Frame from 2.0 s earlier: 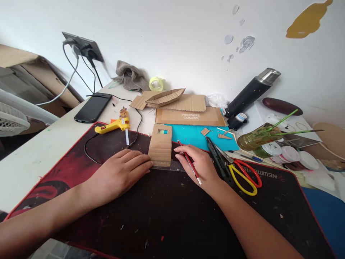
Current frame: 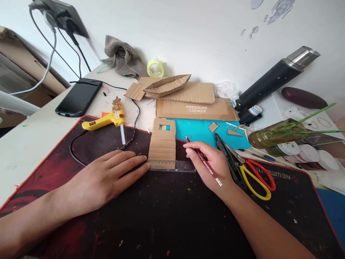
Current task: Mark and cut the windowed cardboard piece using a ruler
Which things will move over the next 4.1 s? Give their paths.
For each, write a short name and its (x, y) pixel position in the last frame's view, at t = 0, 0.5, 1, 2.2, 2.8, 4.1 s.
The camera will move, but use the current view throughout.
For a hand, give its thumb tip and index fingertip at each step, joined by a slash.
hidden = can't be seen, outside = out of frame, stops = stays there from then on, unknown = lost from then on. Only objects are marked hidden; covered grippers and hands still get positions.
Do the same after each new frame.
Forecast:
red pencil: (203, 160) (202, 161) (201, 162) (212, 159) (207, 159) (206, 158)
right hand: (188, 149)/(183, 149) (186, 149)/(182, 150) (185, 151)/(181, 150) (197, 147)/(183, 151) (190, 147)/(182, 156) (184, 149)/(181, 158)

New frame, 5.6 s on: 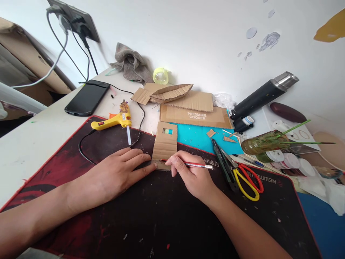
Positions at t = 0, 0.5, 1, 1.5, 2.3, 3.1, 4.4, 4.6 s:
red pencil: (187, 163) (195, 164) (199, 164) (199, 164) (189, 166) stops
right hand: (171, 156)/(167, 168) (179, 154)/(175, 168) (183, 154)/(179, 168) (185, 153)/(179, 167) (174, 157)/(168, 169) stops

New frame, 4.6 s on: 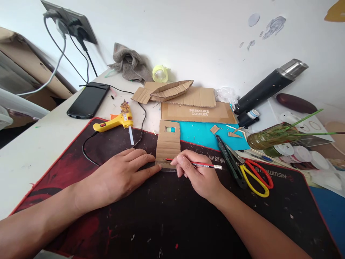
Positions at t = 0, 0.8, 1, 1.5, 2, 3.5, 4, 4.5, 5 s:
red pencil: (194, 163) (194, 162) (193, 162) (192, 162) (200, 161) (209, 157) (209, 156) (212, 157) (212, 155)
clear plastic ruler: (170, 166) (170, 166) (170, 166) (170, 166) (171, 166) (171, 170) (173, 172) (173, 173) (173, 169)
left hand: (149, 172)/(161, 166) (147, 169)/(161, 166) (147, 170)/(162, 166) (147, 170)/(162, 166) (148, 170)/(161, 167) (152, 174)/(162, 169) (153, 175)/(163, 171) (152, 176)/(161, 173) (151, 174)/(161, 169)
right hand: (178, 154)/(171, 166) (179, 154)/(172, 165) (178, 153)/(171, 166) (177, 154)/(171, 167) (185, 150)/(177, 162) (197, 145)/(187, 155) (197, 144)/(187, 155) (201, 143)/(190, 154) (201, 142)/(190, 153)

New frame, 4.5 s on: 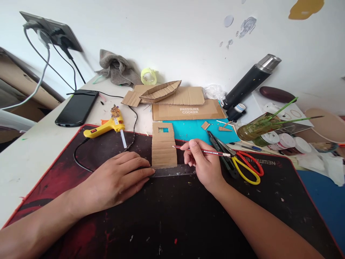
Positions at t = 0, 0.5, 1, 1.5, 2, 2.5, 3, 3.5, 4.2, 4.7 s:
red pencil: (201, 151) (201, 149) (211, 146) (204, 146) (204, 146) (203, 146) (203, 146) (201, 146) (200, 146) (199, 148)
clear plastic ruler: (167, 171) (167, 167) (167, 156) stops
left hand: (146, 176)/(155, 173) (146, 174)/(155, 169) (151, 163)/(159, 158) (148, 161)/(158, 157) (148, 160)/(157, 156) stops
right hand: (190, 139)/(182, 151) (190, 138)/(182, 150) (198, 133)/(189, 144) (192, 133)/(184, 145) (193, 134)/(185, 145) (191, 135)/(184, 146) (191, 134)/(183, 147) (190, 135)/(182, 147) (188, 136)/(181, 148) (186, 138)/(178, 148)

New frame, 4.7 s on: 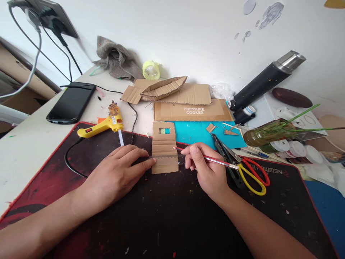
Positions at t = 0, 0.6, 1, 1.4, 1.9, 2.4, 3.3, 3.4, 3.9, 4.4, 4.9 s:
red pencil: (205, 158) (199, 161) (199, 159) (198, 159) (198, 160) (187, 156) (187, 155) (187, 155) (193, 154) (198, 154) (198, 154)
right hand: (191, 146)/(181, 155) (183, 150)/(175, 159) (183, 149)/(175, 158) (183, 148)/(175, 158) (182, 150)/(174, 159) (171, 146)/(166, 161) (171, 146)/(167, 159) (170, 146)/(166, 159) (176, 144)/(172, 159) (182, 142)/(178, 158) (182, 141)/(178, 158)

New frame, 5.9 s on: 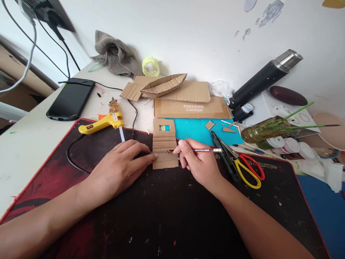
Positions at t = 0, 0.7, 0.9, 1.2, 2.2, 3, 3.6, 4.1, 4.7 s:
red pencil: (195, 150) (194, 152) (205, 144) (211, 147) (211, 153) (197, 152) (197, 152) (203, 155) (201, 163)
clear plastic ruler: (166, 157) (166, 157) (166, 156) (170, 168) (169, 183) (171, 181) (164, 186) stops
left hand: (148, 160)/(157, 157) (149, 160)/(157, 157) (151, 164)/(158, 158) (150, 174)/(158, 168) (149, 172)/(158, 172) (143, 170)/(156, 170) (149, 174)/(167, 168) stops
right hand: (179, 139)/(174, 154) (179, 142)/(171, 153) (193, 134)/(183, 143) (201, 135)/(190, 144) (204, 140)/(190, 148) (187, 145)/(178, 146) (186, 147)/(176, 144) (193, 145)/(181, 148) (190, 152)/(177, 161)

